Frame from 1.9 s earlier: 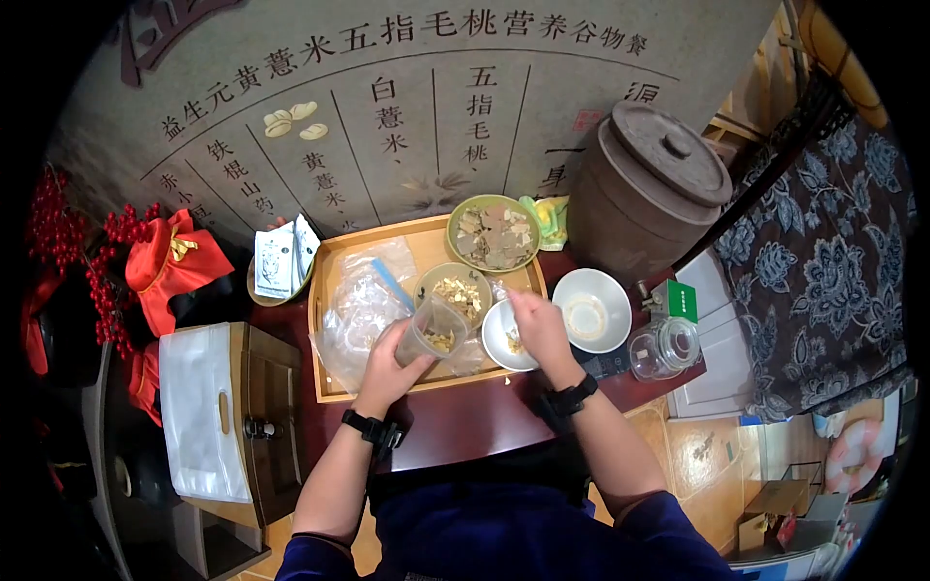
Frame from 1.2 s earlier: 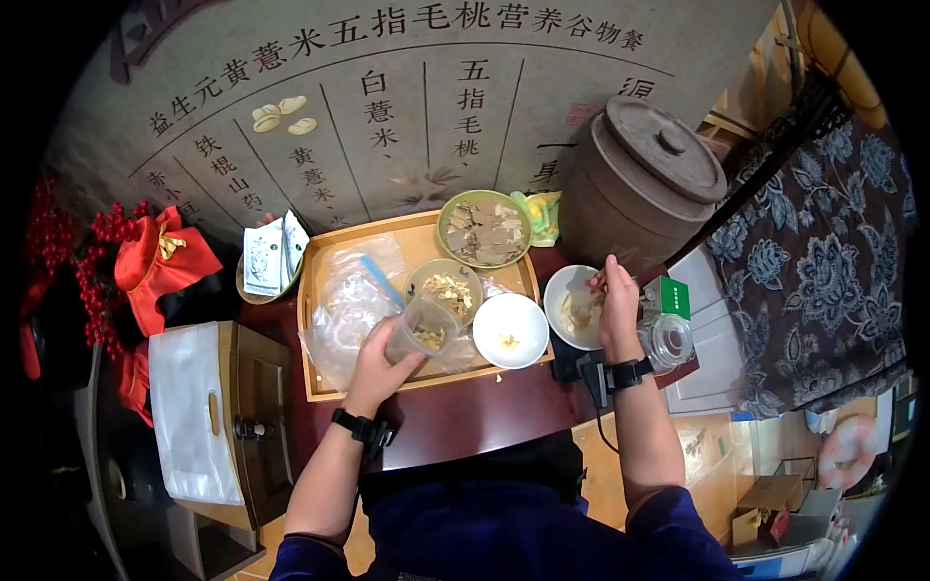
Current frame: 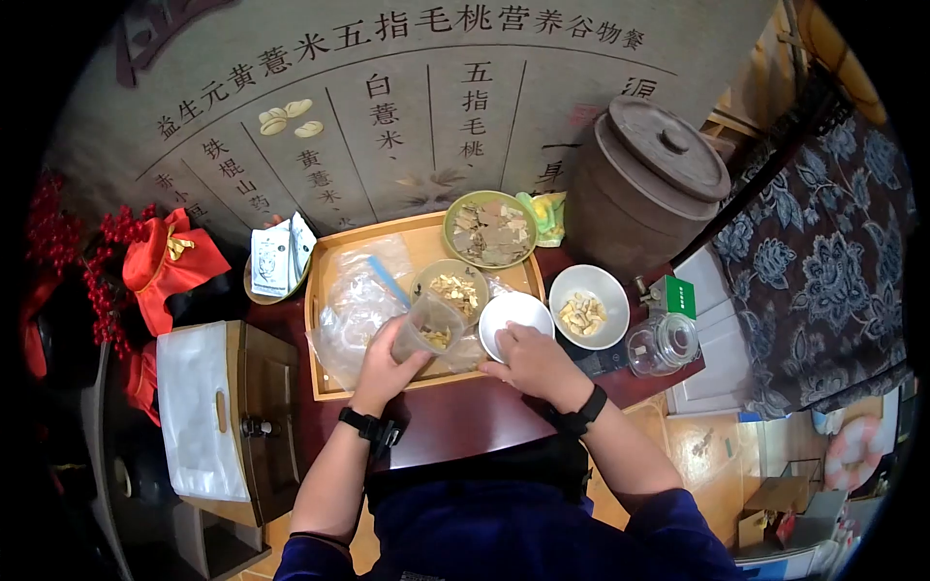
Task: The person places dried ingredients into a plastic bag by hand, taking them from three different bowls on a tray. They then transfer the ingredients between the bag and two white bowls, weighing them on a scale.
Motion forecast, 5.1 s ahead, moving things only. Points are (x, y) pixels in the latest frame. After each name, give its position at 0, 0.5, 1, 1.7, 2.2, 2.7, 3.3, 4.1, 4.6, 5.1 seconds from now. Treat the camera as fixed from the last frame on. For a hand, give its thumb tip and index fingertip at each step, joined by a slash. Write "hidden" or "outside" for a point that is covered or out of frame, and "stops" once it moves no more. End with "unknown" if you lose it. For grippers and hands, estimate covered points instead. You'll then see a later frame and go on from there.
small white bowl: (514, 322) (514, 322) (514, 322) (516, 327) (585, 284) (529, 308) (516, 326) stops
right hand: (487, 364)/(505, 344) (494, 359)/(495, 351) (559, 303)/(559, 298) (516, 366)/(513, 363) (587, 310)/(583, 308) (536, 347)/(535, 336) (523, 368)/(518, 358) (571, 316)/(570, 296) (580, 297)/(584, 294) (428, 325)/(430, 314)

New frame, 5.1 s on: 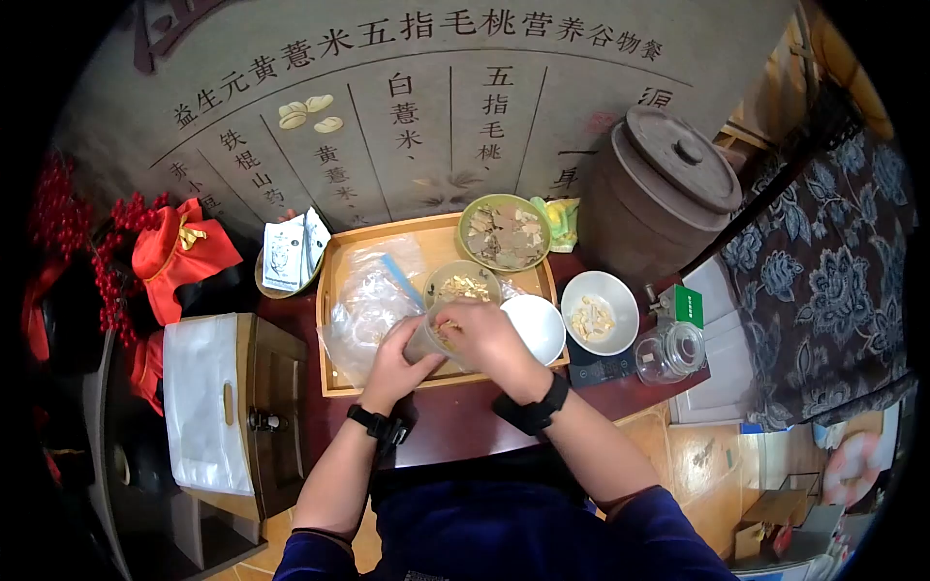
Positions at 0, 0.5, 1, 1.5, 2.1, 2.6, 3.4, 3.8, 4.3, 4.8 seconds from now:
right hand: (443, 325)/(444, 314) (451, 320)/(446, 311) (585, 326)/(588, 299) (588, 325)/(584, 317) (444, 340)/(438, 329) (592, 307)/(596, 298) (585, 346)/(579, 335) (592, 341)/(590, 335) (509, 309)/(506, 304) (540, 302)/(539, 295)

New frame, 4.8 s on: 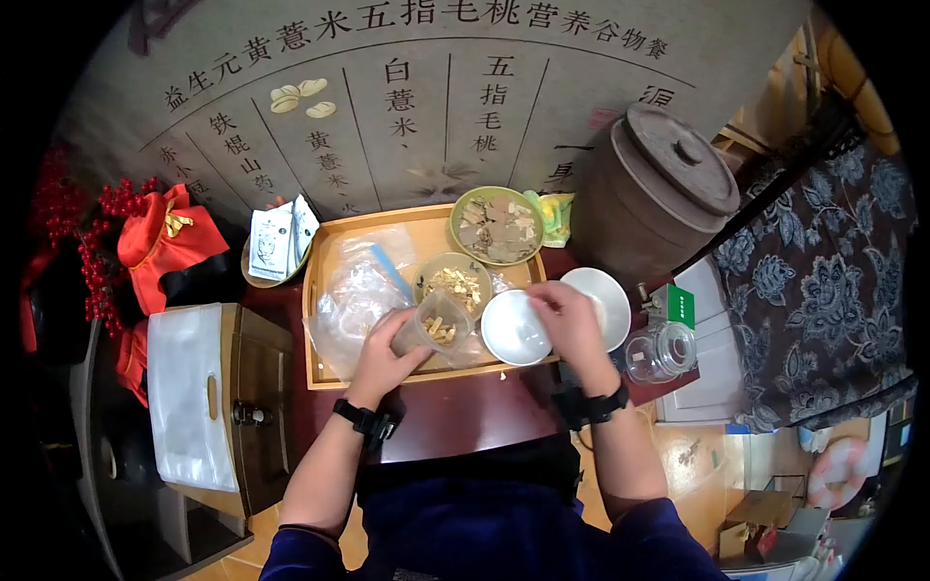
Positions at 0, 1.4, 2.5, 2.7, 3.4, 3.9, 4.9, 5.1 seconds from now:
clear zip bag with dried slices: (434, 325) (432, 324) (432, 323) (431, 324) (433, 325) (433, 324) (418, 317) (387, 311)
left hand: (428, 345)/(419, 310) (426, 342)/(420, 308) (426, 342)/(420, 308) (426, 341)/(419, 308) (428, 342)/(421, 309) (429, 343)/(420, 309) (412, 327)/(407, 300) (388, 314)/(382, 289)
right hand: (533, 297)/(531, 290) (569, 314)/(571, 314) (573, 321)/(573, 318) (574, 322)/(574, 319) (545, 301)/(550, 297) (496, 330)/(493, 323) (478, 373)/(471, 366) (451, 353)/(446, 352)

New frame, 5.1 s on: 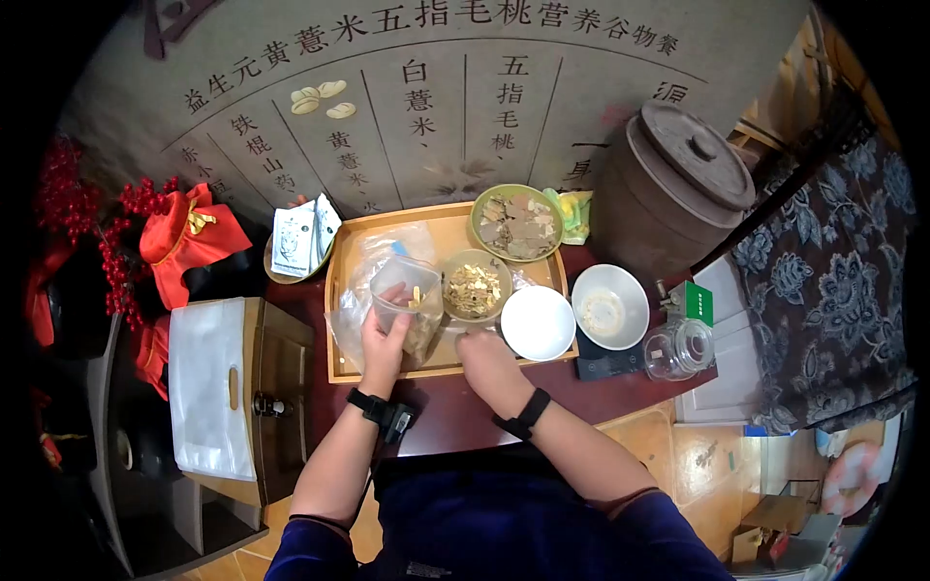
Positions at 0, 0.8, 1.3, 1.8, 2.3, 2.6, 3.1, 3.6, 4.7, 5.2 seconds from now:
clear zip bag with dried slices: (408, 305) (419, 302) (441, 308) (446, 308) (458, 323) (461, 345) (439, 354) (376, 278) (398, 206) (398, 206)
small white bowl: (538, 322) (538, 322) (538, 322) (538, 322) (538, 322) (538, 322) (538, 322) (538, 322) (550, 318) (560, 302)
left hand: (409, 308)/(403, 284) (411, 309)/(406, 284) (434, 327)/(420, 294) (407, 281)/(417, 246) (417, 297)/(407, 290) (448, 328)/(446, 323) (430, 333)/(427, 330) (336, 227)/(346, 224) (443, 293)/(433, 281) (434, 300)/(433, 282)
right hand: (471, 348)/(466, 346) (472, 340)/(468, 337) (437, 310)/(435, 292) (470, 318)/(470, 312) (489, 300)/(492, 286) (471, 329)/(472, 312) (473, 333)/(476, 330) (520, 303)/(519, 301) (544, 350)/(545, 340) (555, 346)/(544, 334)

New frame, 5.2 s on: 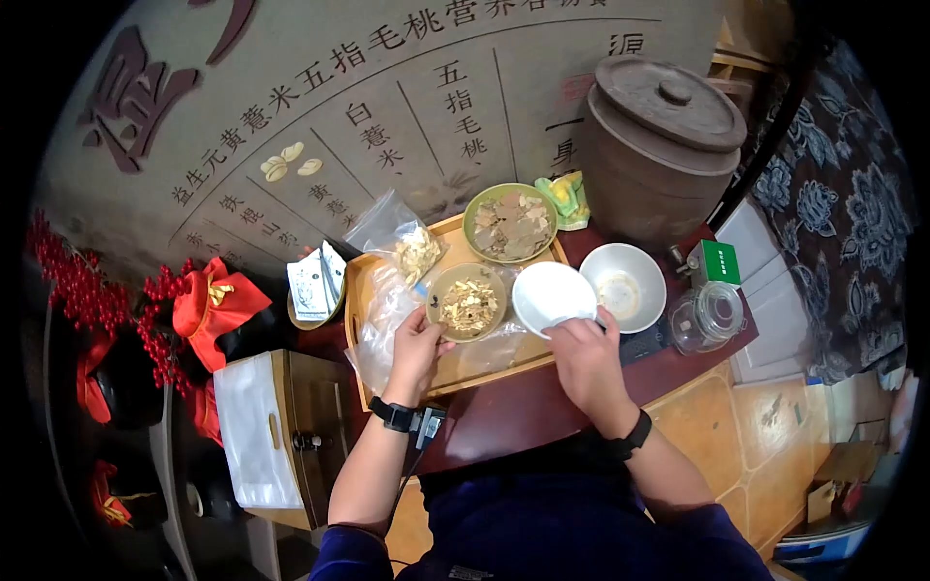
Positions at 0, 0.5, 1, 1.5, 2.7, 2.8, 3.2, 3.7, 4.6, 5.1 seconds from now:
empty clear zip bag: hidden hidden hidden (392, 325) (373, 316) (382, 319) (428, 337) (440, 344) (467, 342) (453, 337)
small white bowl: (554, 299) (492, 284) (433, 276) (446, 274) stops
small olive bowl of pale dried pieces: (466, 304) (504, 337) (513, 319) stops
left hand: (441, 319)/(439, 301) (477, 324)/(478, 315) (420, 295)/(418, 278) (404, 294)/(402, 290) (364, 329)/(372, 320) (364, 331)/(373, 316) (421, 351)/(421, 345) (444, 375)/(430, 330) (474, 368)/(456, 305) (470, 360)/(430, 306)
right hand: (560, 344)/(547, 334) (514, 332)/(495, 322) (511, 339)/(505, 315) (540, 329)/(536, 311) (490, 329)/(480, 303) (463, 338)/(450, 307) (449, 339)/(439, 314) (465, 368)/(440, 337) (521, 339)/(514, 309) (519, 309)/(522, 294)

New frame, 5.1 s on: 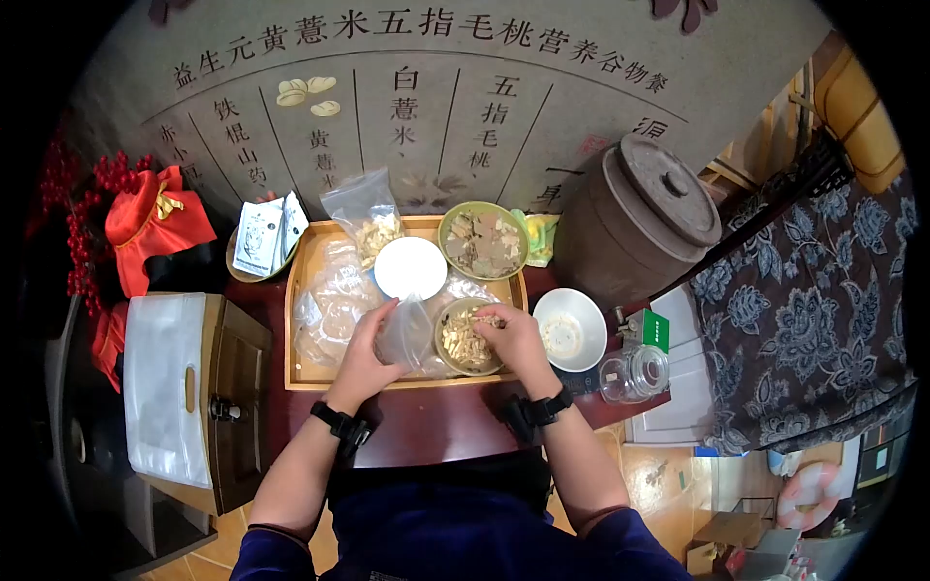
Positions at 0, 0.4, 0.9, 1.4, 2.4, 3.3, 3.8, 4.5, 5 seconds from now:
empty clear zip bag: (405, 334) (411, 337) (409, 337) (405, 332) (401, 327) (400, 325) (398, 323) (387, 317) (399, 325)
left hand: (416, 362)/(391, 296) (409, 363)/(403, 304) (412, 362)/(403, 303) (412, 356)/(396, 300) (408, 352)/(390, 297) (404, 350)/(387, 295) (399, 349)/(384, 295) (391, 336)/(380, 291) (403, 347)/(391, 296)
right hand: (477, 324)/(481, 311) (482, 317)/(481, 311) (558, 325)/(558, 314) (490, 341)/(491, 319) (475, 339)/(466, 323) (493, 325)/(494, 315) (563, 317)/(563, 311) (489, 338)/(488, 321) (475, 335)/(464, 326)

